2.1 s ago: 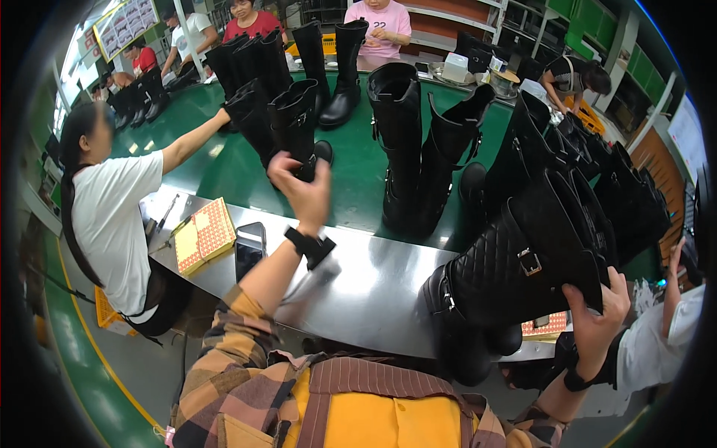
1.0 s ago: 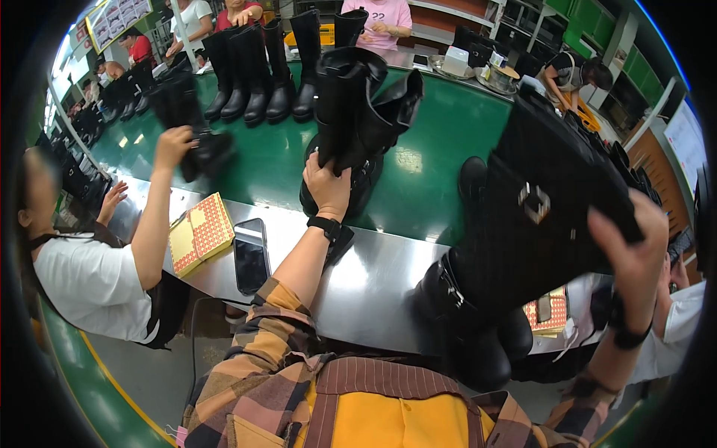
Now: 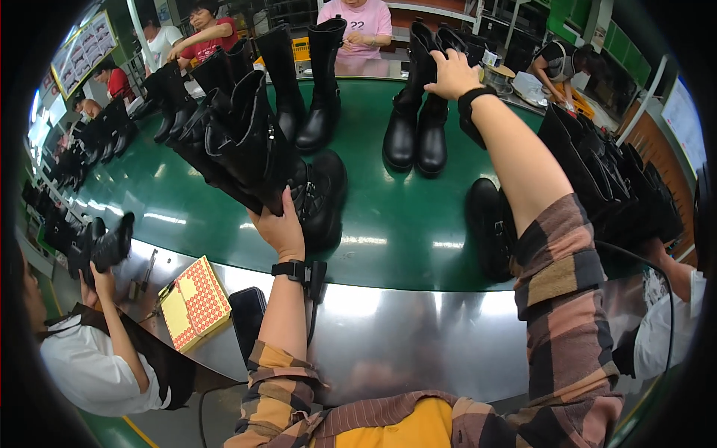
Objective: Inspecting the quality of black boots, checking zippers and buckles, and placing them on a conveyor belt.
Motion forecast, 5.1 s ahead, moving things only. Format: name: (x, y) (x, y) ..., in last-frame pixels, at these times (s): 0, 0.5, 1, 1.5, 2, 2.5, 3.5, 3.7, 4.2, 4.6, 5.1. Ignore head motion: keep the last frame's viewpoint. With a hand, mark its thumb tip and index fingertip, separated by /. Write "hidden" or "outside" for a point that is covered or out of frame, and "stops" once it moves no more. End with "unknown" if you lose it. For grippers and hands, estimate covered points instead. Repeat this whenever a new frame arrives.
pair of black buckled boots: (267, 159) (271, 163) (263, 180) (275, 278) stops
tall black quilted boot: (491, 224) (491, 224) (527, 219) (521, 338) (468, 272) (385, 277) (383, 348) (388, 314) (350, 259) (338, 256) (375, 270)
tall black quilted boot: hidden (565, 228) (559, 225) (577, 359) (564, 310) (569, 307) (588, 368) stops
left hand: (288, 190)/(273, 189) (306, 195)/(275, 190) (308, 218)/(294, 213) (494, 387)/(485, 327) (450, 378)/(443, 339) (417, 386)/(399, 347) outside outside (414, 354)/(311, 372) (401, 364)/(373, 335) (400, 363)/(377, 341)
right hand: (429, 87)/(433, 55) (593, 130)/(590, 90) (571, 190)/(586, 169) (573, 398)/(619, 351) (473, 373)/(505, 345) (505, 358)/(514, 341) (451, 313)/(445, 312) (457, 314)/(448, 316) (415, 350)/(418, 337) (409, 344)/(412, 355) (450, 357)/(443, 375)

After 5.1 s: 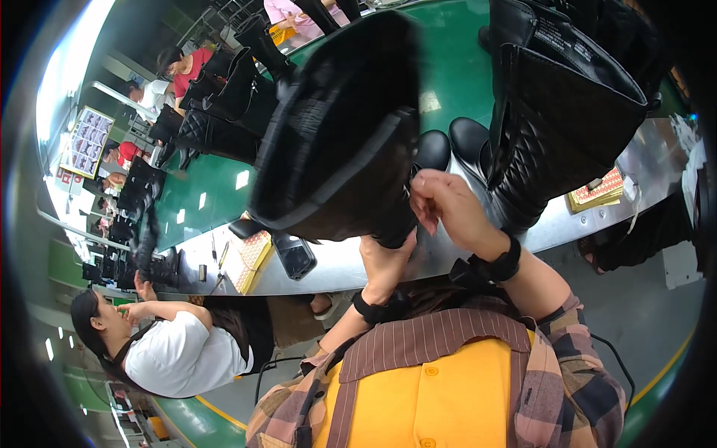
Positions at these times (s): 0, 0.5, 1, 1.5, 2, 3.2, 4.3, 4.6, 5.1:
tall black quilted boot: (347, 146) (322, 159) stops
tall black quilted boot: (549, 129) (549, 129) (549, 129) (557, 119) (549, 117) (544, 124) (552, 125) (557, 117) (558, 104)
left hand: (412, 230)/(383, 213) (414, 229)/(386, 211) (395, 247)/(352, 251) (493, 204)/(483, 189) (499, 197)/(499, 209) (499, 199)/(501, 212) (502, 199)/(504, 209) (502, 198)/(504, 210) (507, 139)/(517, 162)
right hand: (418, 183)/(423, 206) (361, 94)/(379, 153) (579, 212)/(615, 184) (520, 211)/(528, 187) (591, 191)/(636, 142) (553, 29)/(559, 30) (626, 149)/(645, 106) (547, 216)/(596, 172) (518, 223)/(539, 184)

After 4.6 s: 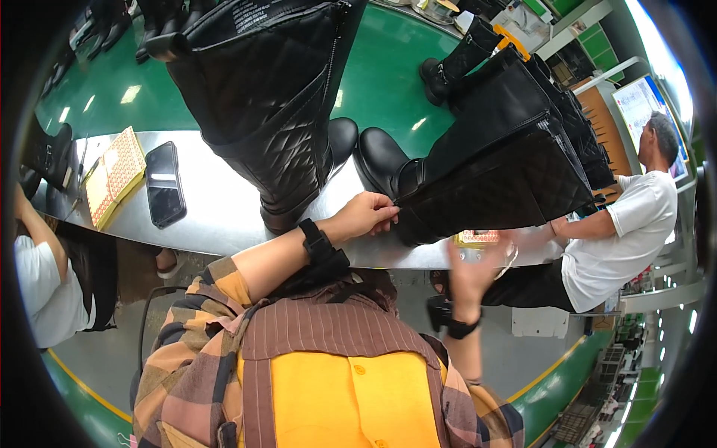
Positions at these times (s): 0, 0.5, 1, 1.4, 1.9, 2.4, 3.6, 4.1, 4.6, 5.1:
tall black quilted boot: (274, 112) (274, 112) (274, 112) (274, 112) (274, 112) (274, 112) (219, 134) (436, 171) (408, 116) (328, 35)
tall black quilted boot: (482, 168) (496, 161) (480, 162) (482, 159) (496, 165) (464, 154) (369, 151) (421, 79) (508, 88) (414, 61)
left hand: (396, 211)/(393, 222) (458, 167)/(454, 189) (481, 158)/(479, 177) (488, 150)/(486, 172) (524, 123)/(521, 152) (292, 236)/(280, 228) (341, 177)/(335, 155) (316, 96)/(330, 91) (299, 105)/(332, 109) (282, 99)/(311, 96)
right hand: (443, 242)/(499, 223) (405, 238)/(436, 212) (531, 139)/(542, 107) (545, 144)/(569, 95) (404, 226)/(428, 204) (398, 226)/(406, 204) (406, 167)/(420, 142) (430, 137)/(409, 122) (413, 138)/(391, 124) (423, 134)/(399, 120)

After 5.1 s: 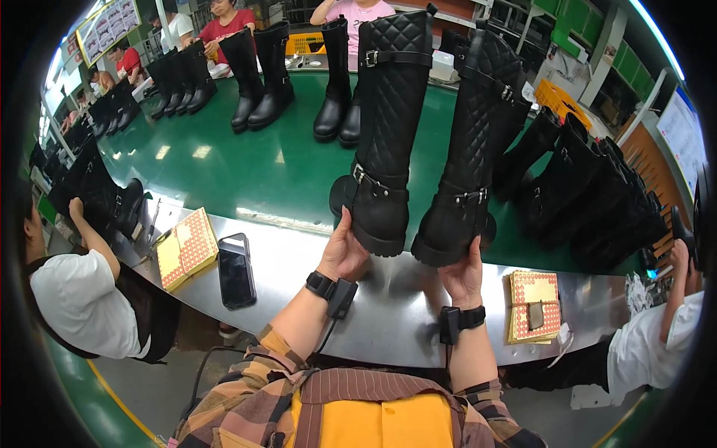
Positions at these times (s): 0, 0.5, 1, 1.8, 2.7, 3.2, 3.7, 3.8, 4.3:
tall black quilted boot: (383, 140) (385, 149) (394, 150) (405, 180) (397, 189) (398, 189) (395, 177) (390, 175) (400, 173)
tall black quilted boot: (468, 157) (461, 157) (461, 158) (461, 183) (457, 180) (458, 177) (456, 160) (458, 159) (480, 172)
left hand: (345, 208)/(373, 202) (346, 206)/(367, 201) (352, 212)/(381, 208) (364, 213)/(412, 220) (359, 211)/(403, 216) (361, 213)/(405, 217) (354, 211)/(399, 215) (353, 210)/(400, 213) (364, 210)/(401, 206)
right hand: (480, 237)/(457, 222) (477, 235)/(458, 225) (475, 237)/(452, 225) (458, 235)/(464, 224) (448, 256)/(460, 236) (437, 249)/(462, 235) (430, 248)/(456, 231) (440, 239)/(462, 221) (484, 248)/(507, 189)

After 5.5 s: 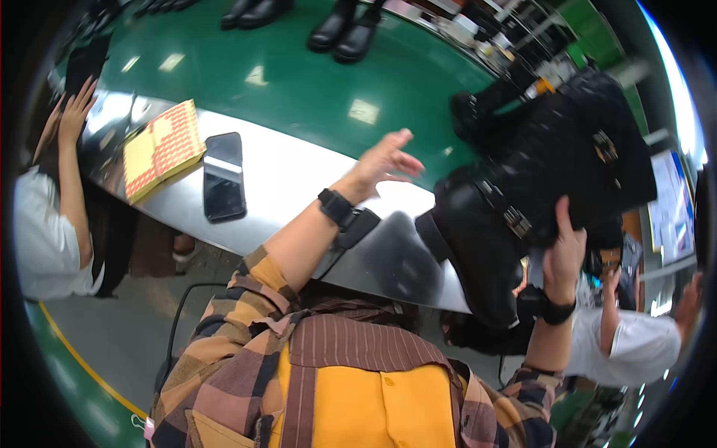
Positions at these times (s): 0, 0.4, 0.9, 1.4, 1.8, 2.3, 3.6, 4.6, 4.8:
tall black quilted boot: (527, 196) (484, 201) (446, 192) (456, 153) (337, 165) (395, 22) hidden (375, 37) (375, 37)
tall black quilted boot: (521, 140) (487, 240) (494, 207) (479, 192) (400, 119) (424, 39) hidden (404, 47) (404, 47)
left hand: (407, 134)/(414, 146) (433, 253)/(451, 180) (419, 304)/(421, 224) (493, 222)/(483, 188) (451, 96)/(423, 96) (426, 71)/(409, 47) (278, 312)/(276, 321) (251, 303)/(246, 289) (279, 294)/(277, 287)
right hand: (561, 203)/(549, 198) (492, 255)/(506, 234) (438, 293)/(473, 267) (435, 294)/(447, 279) (451, 277)/(453, 277) (455, 279)/(460, 276) (415, 328)/(412, 325) unknown

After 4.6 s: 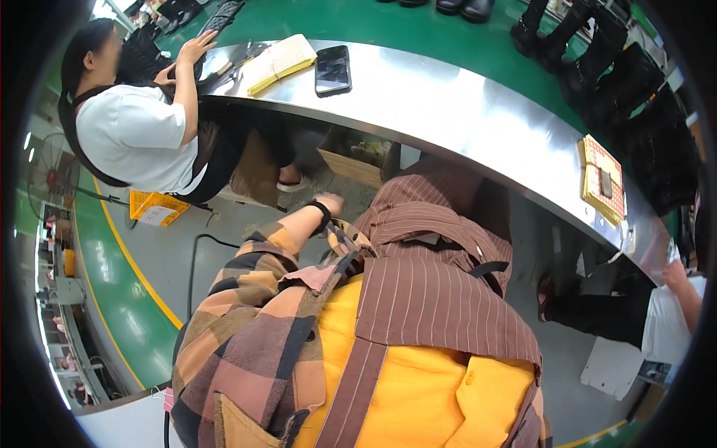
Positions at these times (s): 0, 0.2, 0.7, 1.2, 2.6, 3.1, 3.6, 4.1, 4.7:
pair of black buckled boots: (547, 34) (547, 34) (547, 34) (547, 34) (547, 34) (538, 23) outside outside outside
left hand: (346, 217)/(343, 207) (376, 210)/(375, 207) (370, 206)/(366, 207) (388, 203)/(382, 209) outside (570, 20)/(550, 3) outside outside (502, 67)/(490, 59)

